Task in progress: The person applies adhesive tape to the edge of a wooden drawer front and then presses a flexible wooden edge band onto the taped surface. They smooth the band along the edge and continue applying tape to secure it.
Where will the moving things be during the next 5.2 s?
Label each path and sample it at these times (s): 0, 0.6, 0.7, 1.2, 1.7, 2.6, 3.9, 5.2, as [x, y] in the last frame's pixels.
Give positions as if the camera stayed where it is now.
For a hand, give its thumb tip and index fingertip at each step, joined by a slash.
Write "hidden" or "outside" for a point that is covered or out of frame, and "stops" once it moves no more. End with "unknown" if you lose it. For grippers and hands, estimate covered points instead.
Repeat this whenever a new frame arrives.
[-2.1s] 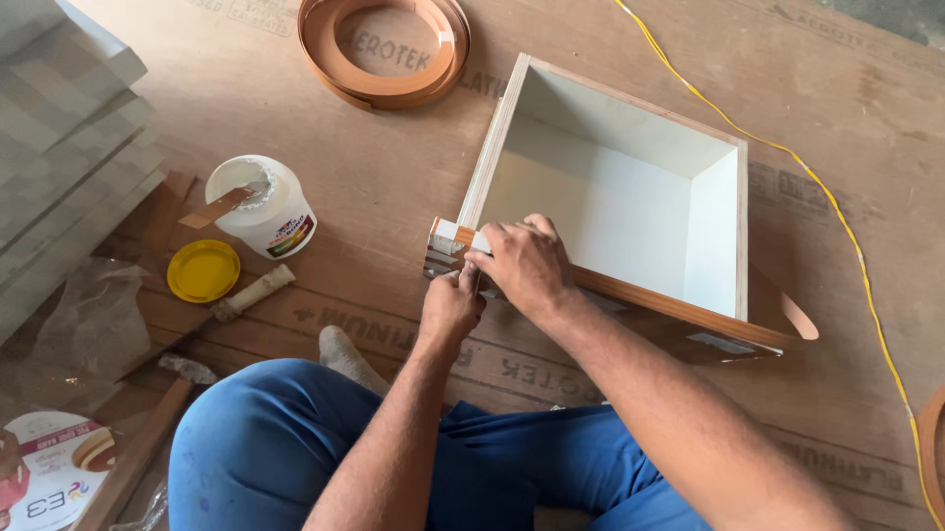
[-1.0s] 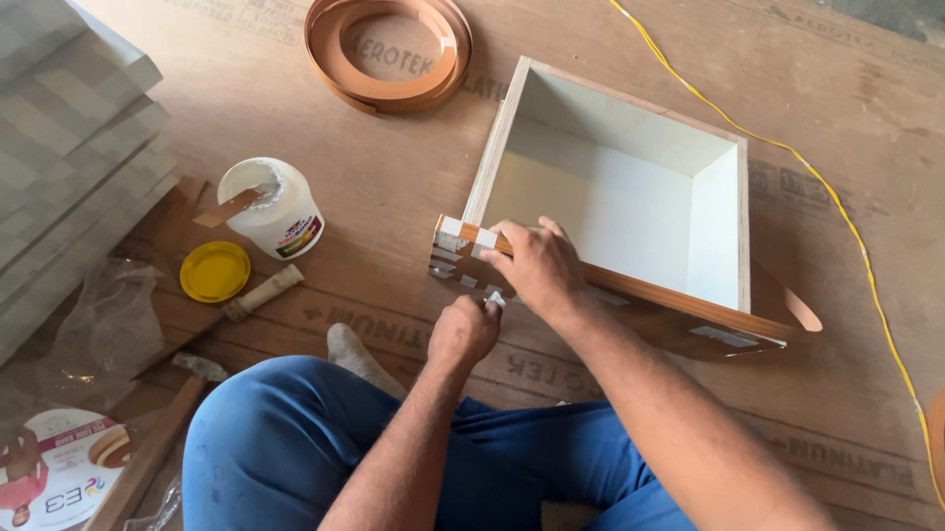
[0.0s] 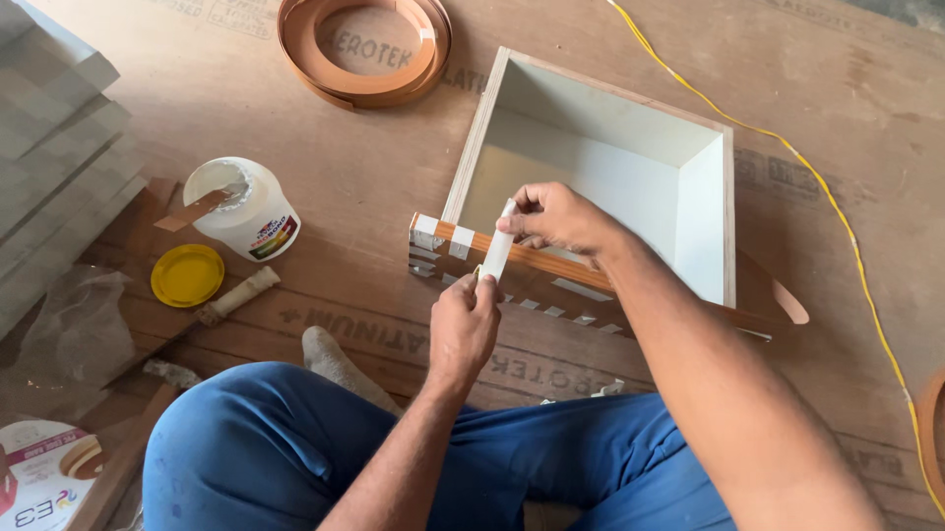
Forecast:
wood-grain edge band strip: [591, 277] [591, 277] [591, 277] [634, 287] [638, 292] [656, 297] [656, 297] [639, 287]
thin, nearly used-up masking tape roll: [481, 283] [484, 290] [484, 291] [484, 296] [502, 328] [510, 299] [508, 291] [534, 342]
left hand: [489, 275]/[496, 301] [486, 273]/[493, 306] [486, 271]/[492, 305] [484, 267]/[496, 299] [499, 300]/[505, 327] [529, 316]/[538, 313] [514, 277]/[522, 309] [540, 304]/[547, 327]
right hand: [501, 224]/[508, 223] [493, 253]/[492, 266] [492, 236]/[510, 255] [481, 260]/[503, 243] [479, 270]/[501, 243] [528, 298]/[526, 272] [513, 243]/[519, 248] [512, 275]/[540, 252]

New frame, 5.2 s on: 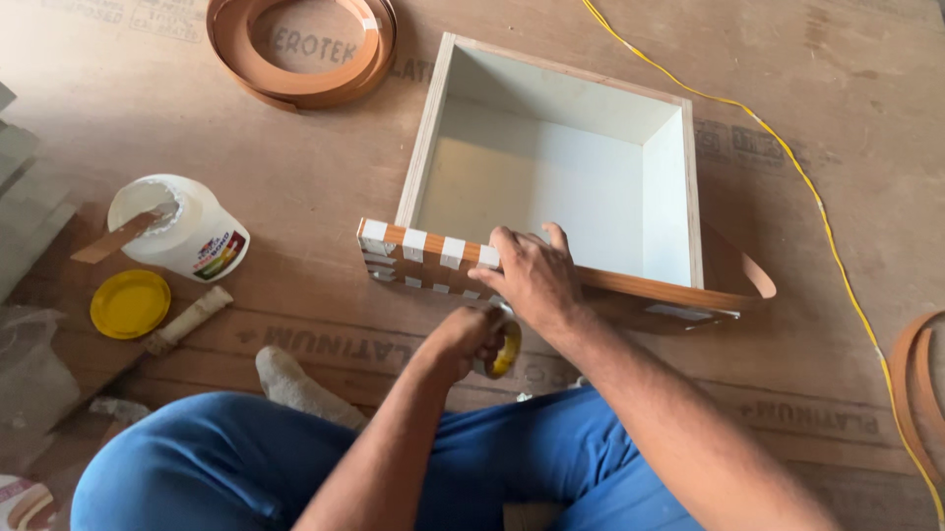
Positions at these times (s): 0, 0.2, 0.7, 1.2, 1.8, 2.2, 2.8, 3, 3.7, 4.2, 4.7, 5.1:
wooden drawer with white interior: [551, 186] [551, 186] [531, 190] [530, 189] stops
wood-grain edge band strip: [602, 280] [612, 287] [614, 299] [617, 300] [567, 282] [567, 282] [567, 282] [621, 297] [601, 291] [649, 302] stops
thin, nearly used-up masking tape roll: [503, 342] [501, 330] [444, 316] [458, 312] [499, 304] [482, 288] [482, 299] [486, 300] [495, 344] [520, 311] [518, 314] [511, 309]
left hand: [506, 303]/[515, 326] [496, 326]/[502, 351] [474, 329]/[466, 321] [480, 332]/[484, 325] [528, 330]/[523, 345] [488, 288]/[498, 306] [488, 278]/[493, 317] [493, 276]/[498, 314] [498, 311]/[502, 337] [537, 338]/[548, 336] [525, 308]/[536, 333] [520, 293]/[520, 330]
right hand: [474, 277]/[500, 251] [495, 287]/[517, 261] [489, 285]/[512, 253] [493, 279]/[507, 258] [508, 273]/[514, 270] [502, 232]/[508, 232] [493, 229]/[493, 246] [492, 276]/[503, 258] [484, 282]/[509, 250] [530, 317]/[531, 281] [537, 247]/[541, 251] [518, 268]/[514, 275]

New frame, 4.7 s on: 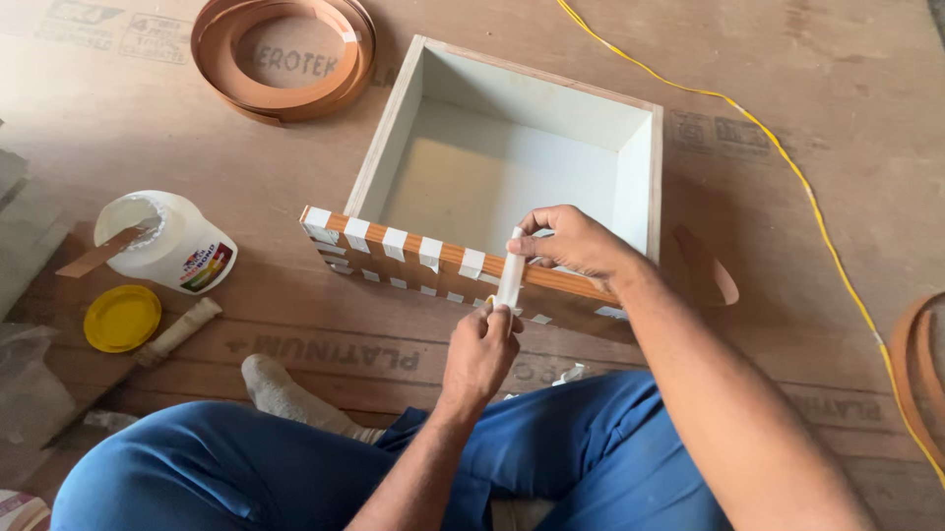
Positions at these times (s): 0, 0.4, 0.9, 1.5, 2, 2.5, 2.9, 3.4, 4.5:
wooden drawer with white interior: [502, 184] [502, 184] [502, 184] [502, 184] [506, 176] [486, 176] [488, 172] [489, 173] [479, 170]
wood-grain edge band strip: [561, 282] [561, 282] [605, 261] [597, 283] [531, 274] [506, 267] [530, 268] [543, 273] [553, 273]
thin, nearly used-up masking tape roll: [498, 310] [494, 306] [495, 304] [511, 344] [445, 301] [412, 286] [434, 301] [475, 308] [486, 319]
left hand: [503, 303]/[517, 328] [501, 290]/[505, 326] [503, 282]/[506, 323] [516, 323]/[518, 341] [449, 298]/[458, 319] [404, 249]/[432, 272] [457, 287]/[449, 303] [500, 327]/[492, 312] [511, 338]/[497, 333]
right hand: [512, 243]/[517, 246] [501, 266]/[499, 274] [497, 282]/[512, 259] [492, 288]/[517, 246] [522, 293]/[554, 271] [493, 287]/[526, 267] [514, 276]/[534, 259] [521, 281]/[536, 261] [689, 310]/[697, 303]

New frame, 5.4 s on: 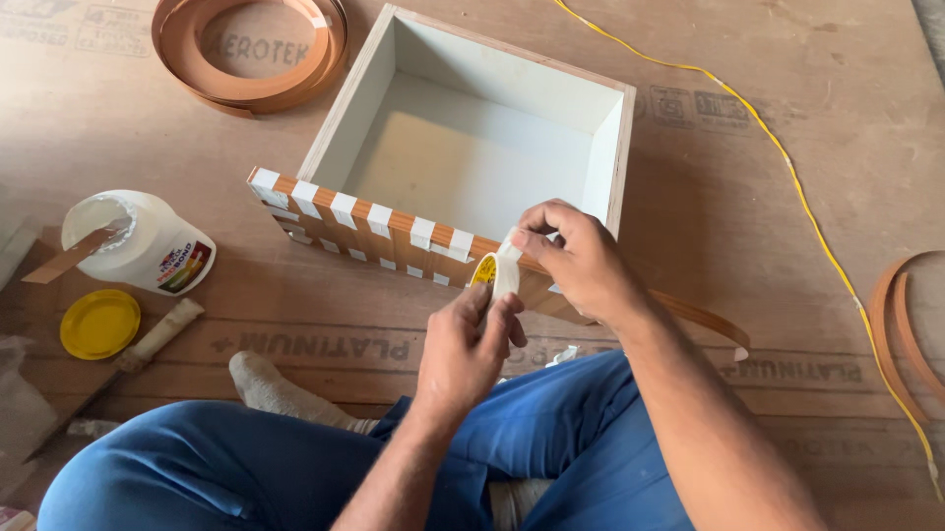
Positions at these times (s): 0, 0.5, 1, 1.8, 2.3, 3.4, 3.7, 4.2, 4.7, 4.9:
wood-grain edge band strip: [487, 246] [487, 246] [487, 246] [485, 234] [595, 275] [554, 270] stops
thin, nearly used-up masking tape roll: [495, 279] [477, 293] [480, 290] [486, 292] [479, 295] [512, 310] [510, 307] [361, 328] [318, 355] [308, 355]
left hand: [507, 300]/[514, 314] [484, 290]/[494, 320] [490, 292]/[499, 317] [490, 268]/[496, 303] [483, 276]/[498, 301] [519, 303]/[529, 338] [525, 308]/[532, 340] [397, 335]/[388, 342] [258, 441]/[261, 403] outside
right hand: [515, 241]/[517, 244] [494, 234]/[515, 228] [502, 231]/[517, 228] [498, 247]/[511, 249] [478, 272]/[503, 240] [537, 233]/[544, 240] [542, 237]/[548, 238] [488, 256]/[497, 254] [349, 349]/[336, 325] [323, 371]/[308, 336]

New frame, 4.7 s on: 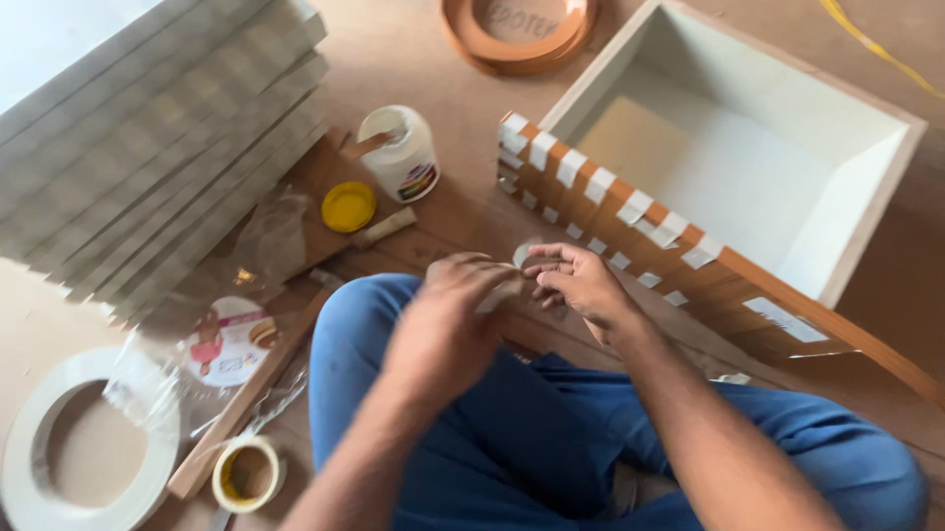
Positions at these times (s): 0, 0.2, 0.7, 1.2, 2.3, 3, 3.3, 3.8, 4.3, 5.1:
thin, nearly used-up masking tape roll: [520, 271] [491, 276] [428, 218] [376, 266] stops
full cream masking tape roll: [248, 473] [248, 473] [244, 401] [549, 278] [802, 287] [754, 290] [754, 288] [755, 300] [764, 301] [769, 319]
left hand: [493, 307]/[505, 278] [260, 334]/[262, 327] [257, 432]/[260, 415] [515, 307]/[539, 278] [780, 354]/[746, 326] [749, 346]/[733, 326] [742, 345]/[726, 328] [744, 354]/[730, 335] [745, 357]/[726, 335] [758, 355]/[747, 337]
right hand: [542, 278]/[533, 256] [508, 290]/[503, 258] [446, 251]/[435, 247] [608, 348]/[605, 173] [805, 330]/[832, 311] [774, 334]/[793, 323] [775, 328]/[793, 319] [779, 339]/[782, 332] [789, 342]/[808, 322] [776, 314]/[791, 320]

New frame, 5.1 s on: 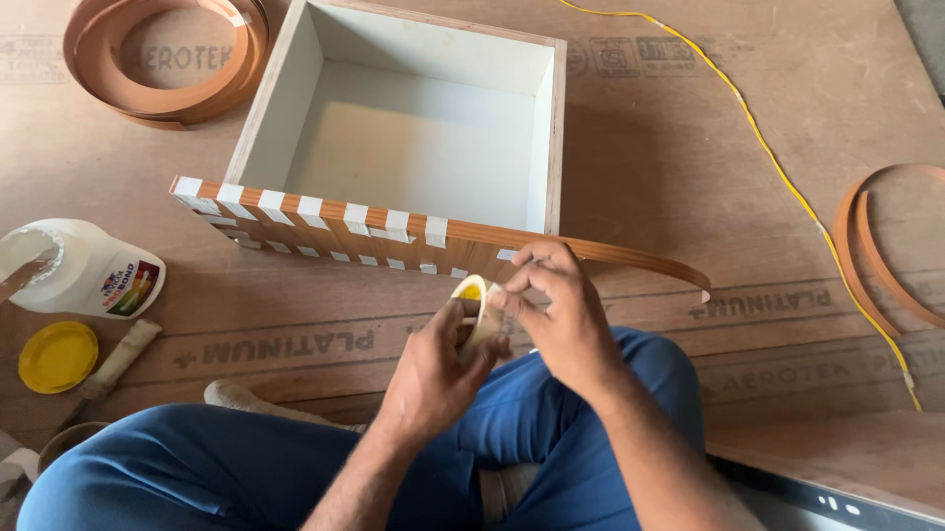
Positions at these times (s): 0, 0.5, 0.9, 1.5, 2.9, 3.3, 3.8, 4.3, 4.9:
wooden drawer with white interior: [399, 140] [399, 140] [399, 140] [399, 140] [379, 137] [399, 137] [378, 128] stops
wood-grain edge band strip: [487, 235] [487, 235] [487, 235] [488, 233] [479, 236] [480, 232] [455, 224] stops
full cream masking tape roll: [475, 314] [468, 273] [463, 284] [470, 281] [458, 330] [444, 313] [499, 292] [461, 268] [466, 274]
left hand: [498, 341]/[489, 325] [467, 275]/[483, 292] [466, 260]/[481, 292] [470, 254]/[482, 291] [476, 333]/[470, 338] [478, 331]/[462, 312] [512, 308]/[516, 319] [466, 268]/[477, 290] [469, 257]/[480, 288]
right hand: [491, 298]/[508, 296] [469, 222]/[477, 210] [460, 224]/[472, 219] [466, 252]/[470, 228] [363, 243]/[393, 194] [391, 245]/[377, 160] [513, 239]/[515, 243] [470, 206]/[482, 196] [481, 234]/[484, 224]

